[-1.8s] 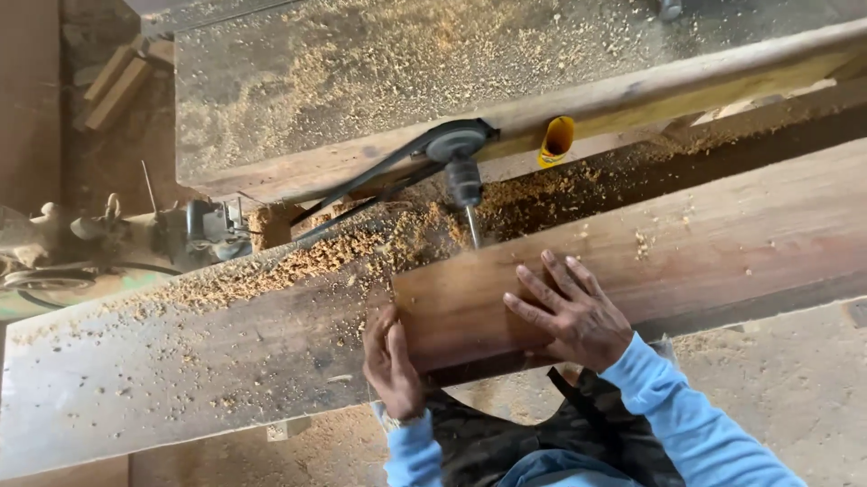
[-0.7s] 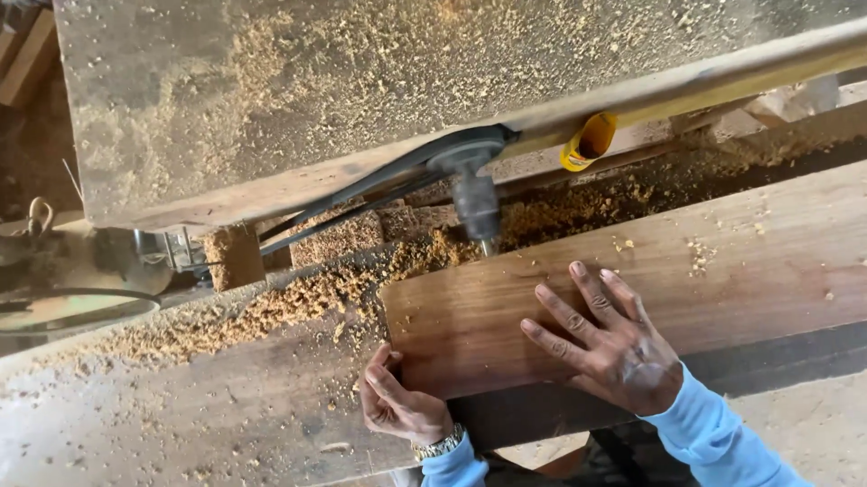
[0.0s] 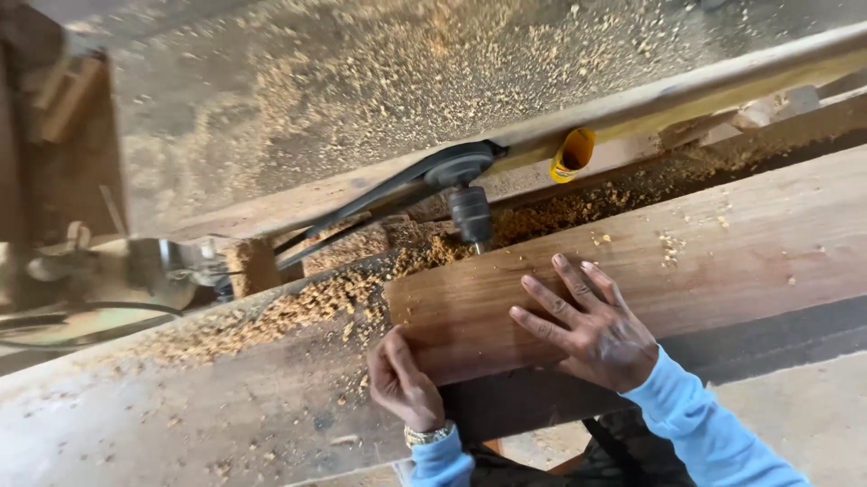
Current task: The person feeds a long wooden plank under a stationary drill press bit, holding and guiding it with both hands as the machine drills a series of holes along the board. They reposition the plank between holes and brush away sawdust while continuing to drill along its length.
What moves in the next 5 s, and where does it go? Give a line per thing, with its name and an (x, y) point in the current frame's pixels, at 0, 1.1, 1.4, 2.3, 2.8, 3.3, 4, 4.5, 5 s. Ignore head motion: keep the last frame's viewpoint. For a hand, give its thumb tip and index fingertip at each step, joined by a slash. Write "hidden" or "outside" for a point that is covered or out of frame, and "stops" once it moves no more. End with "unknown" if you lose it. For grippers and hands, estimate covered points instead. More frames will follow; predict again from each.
long reddish-brown wooden plank: (634, 273) (652, 296) (630, 278) (585, 275) (628, 290) (652, 300) (610, 360) (606, 368) (605, 387)
left hand: (391, 340)/(396, 330) (400, 382)/(395, 361) (379, 361)/(383, 342) (357, 345)/(376, 336) (399, 343)/(386, 327) (440, 301)/(425, 290) (445, 378)/(430, 362) (469, 391)/(451, 367) (523, 401)/(520, 371)
right hand: (559, 370)/(510, 311) (541, 401)/(515, 328) (540, 379)/(504, 316) (543, 368)/(487, 303) (546, 381)/(501, 317) (532, 396)/(521, 313) (572, 429)/(526, 375) (554, 453)/(529, 388) (579, 440)/(549, 395)

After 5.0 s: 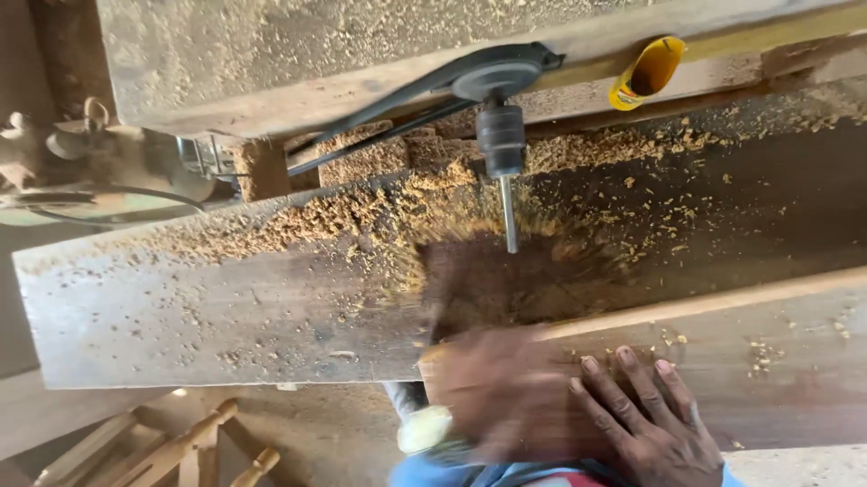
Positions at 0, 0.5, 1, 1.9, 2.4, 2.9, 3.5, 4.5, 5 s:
long reddish-brown wooden plank: (650, 380) (661, 379) (696, 441) (600, 400) (600, 413) (586, 400) (586, 395) (566, 346) (593, 383)
left hand: (552, 388)/(556, 355) (480, 374)/(468, 358) (385, 415)/(370, 405) (420, 450)/(409, 426) (416, 462)/(396, 458) (417, 385)/(391, 355) (423, 370)/(395, 341) (420, 350)/(396, 322) (423, 341)/(397, 314)
right hand: (605, 434)/(583, 382) (600, 432)/(569, 377) (566, 315)/(570, 323) (658, 361)/(664, 324) (680, 376)/(687, 329) (688, 386)/(697, 349) (700, 363)/(713, 333) unknown

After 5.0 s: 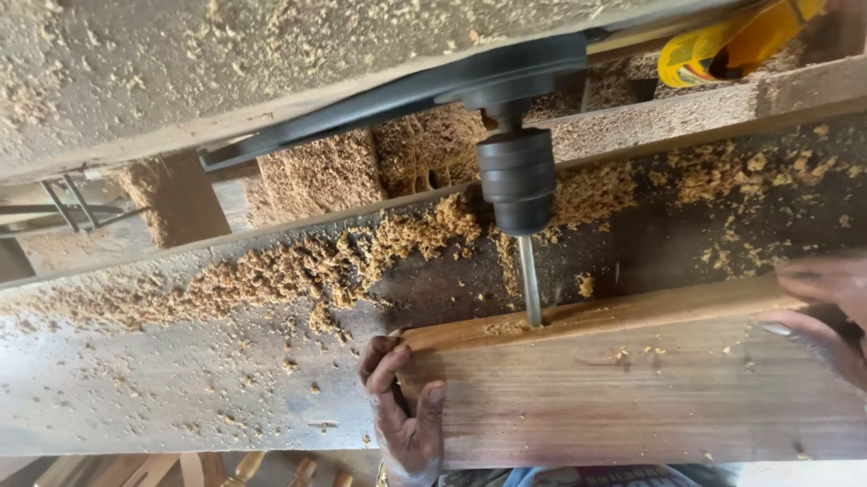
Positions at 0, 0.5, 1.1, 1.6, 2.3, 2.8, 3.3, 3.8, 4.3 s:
long reddish-brown wooden plank: (637, 379) (657, 373) (679, 389) (699, 381) (718, 375) (721, 366) (727, 363) (762, 364) (715, 405)
left hand: (440, 384)/(403, 351) (439, 375)/(406, 337) (434, 370)/(404, 326) (435, 361)/(403, 318) (437, 349)/(403, 304) (439, 340)/(403, 295) (434, 338)/(397, 291) (432, 328)/(406, 288) (439, 385)/(413, 353)
right hand: (784, 316)/(777, 297) (748, 384)/(795, 330) (787, 410)/(854, 390) (783, 384)/(821, 369) (815, 386)/(836, 374) (827, 375)/(837, 364) (838, 374)/(839, 358) (813, 362)/(828, 359) (778, 399)/(796, 393)

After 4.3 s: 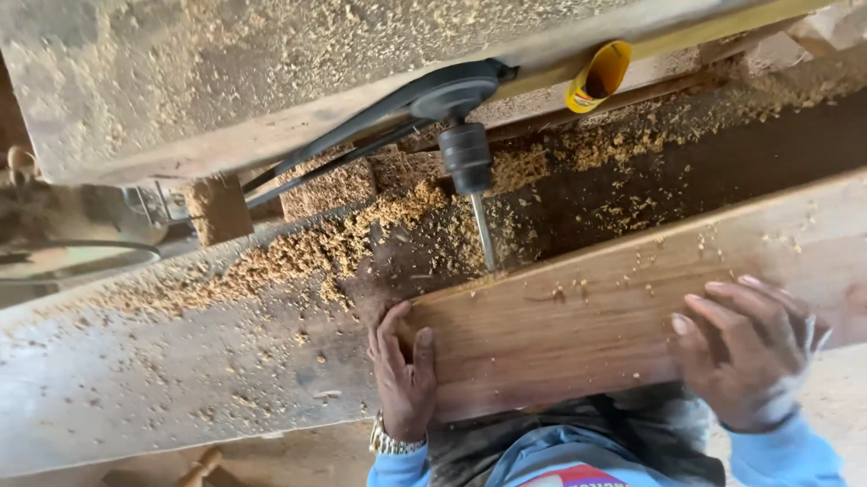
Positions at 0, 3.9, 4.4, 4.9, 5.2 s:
long reddish-brown wooden plank: (637, 311) (640, 377) (629, 371) (612, 343) (603, 330)
left hand: (424, 330)/(403, 306) (443, 448)/(438, 425) unknown
right hand: (689, 309)/(699, 301) (753, 262)/(781, 251) (763, 275)/(781, 261) (735, 254)/(756, 247) (721, 247)/(742, 239)

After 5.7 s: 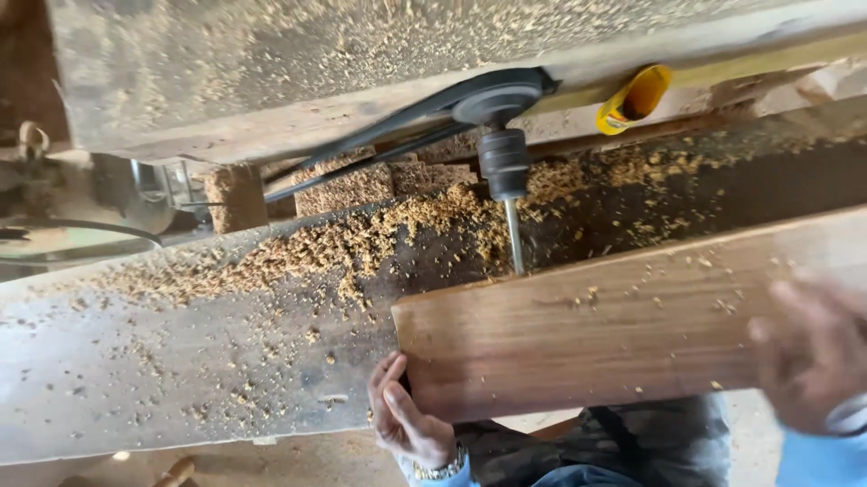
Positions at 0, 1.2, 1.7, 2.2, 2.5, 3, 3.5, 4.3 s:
long reddish-brown wooden plank: (634, 327) (709, 322) (688, 316) (683, 308) (680, 307) (682, 302) (691, 301) (776, 338)
left hand: (387, 385)/(400, 358) (381, 367)/(392, 343) (375, 362)/(388, 341) (376, 355)/(389, 335) (374, 353)/(388, 334) (377, 350)/(390, 330) (376, 348)/(389, 326) (450, 304)/(438, 277)
right hand: (754, 315)/(781, 297) (755, 308)/(748, 336) (750, 307)/(746, 328) (751, 306)/(747, 327) (750, 301)/(749, 323) (757, 300)/(750, 325) (758, 300)/(753, 312) (663, 374)/(680, 355)

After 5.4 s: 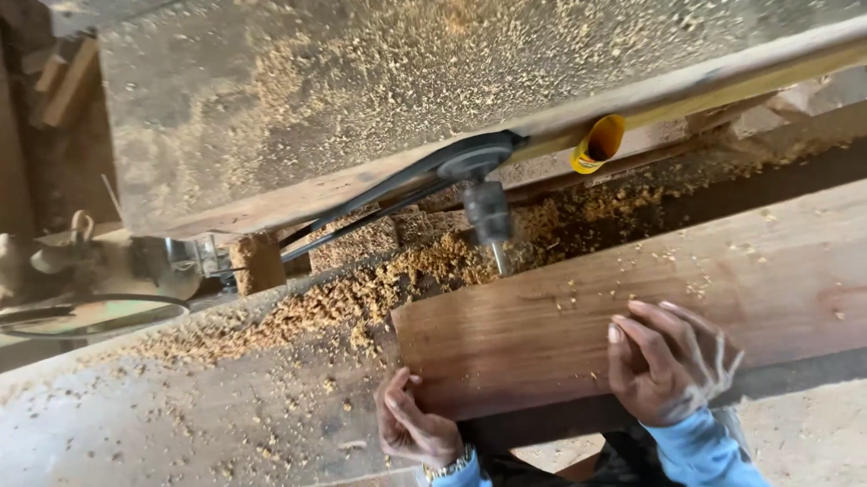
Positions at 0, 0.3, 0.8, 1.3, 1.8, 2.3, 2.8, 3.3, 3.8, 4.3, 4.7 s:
long reddish-brown wooden plank: (637, 314) (608, 305) (610, 302) (688, 296) (675, 317) (643, 299) (586, 301) (575, 299) (588, 288) (678, 301) (711, 298)
left hand: (388, 391)/(406, 374) (387, 381)/(404, 365) (388, 371)/(401, 356) (439, 297)/(433, 274) (419, 339)/(411, 315) (398, 366)/(409, 344) (379, 378)/(397, 364) (374, 384)/(383, 364) (372, 358)/(387, 348) (438, 306)/(415, 273) (445, 312)/(423, 287)
right hand: (616, 320)/(619, 319) (609, 314)/(612, 312) (604, 310)/(606, 308) (615, 322)/(621, 312) (617, 333)/(621, 323) (606, 303)/(608, 298) (598, 303)/(600, 301) (599, 302)/(600, 297) (602, 292)/(602, 287) (605, 317)/(611, 300) (571, 289)/(584, 255)

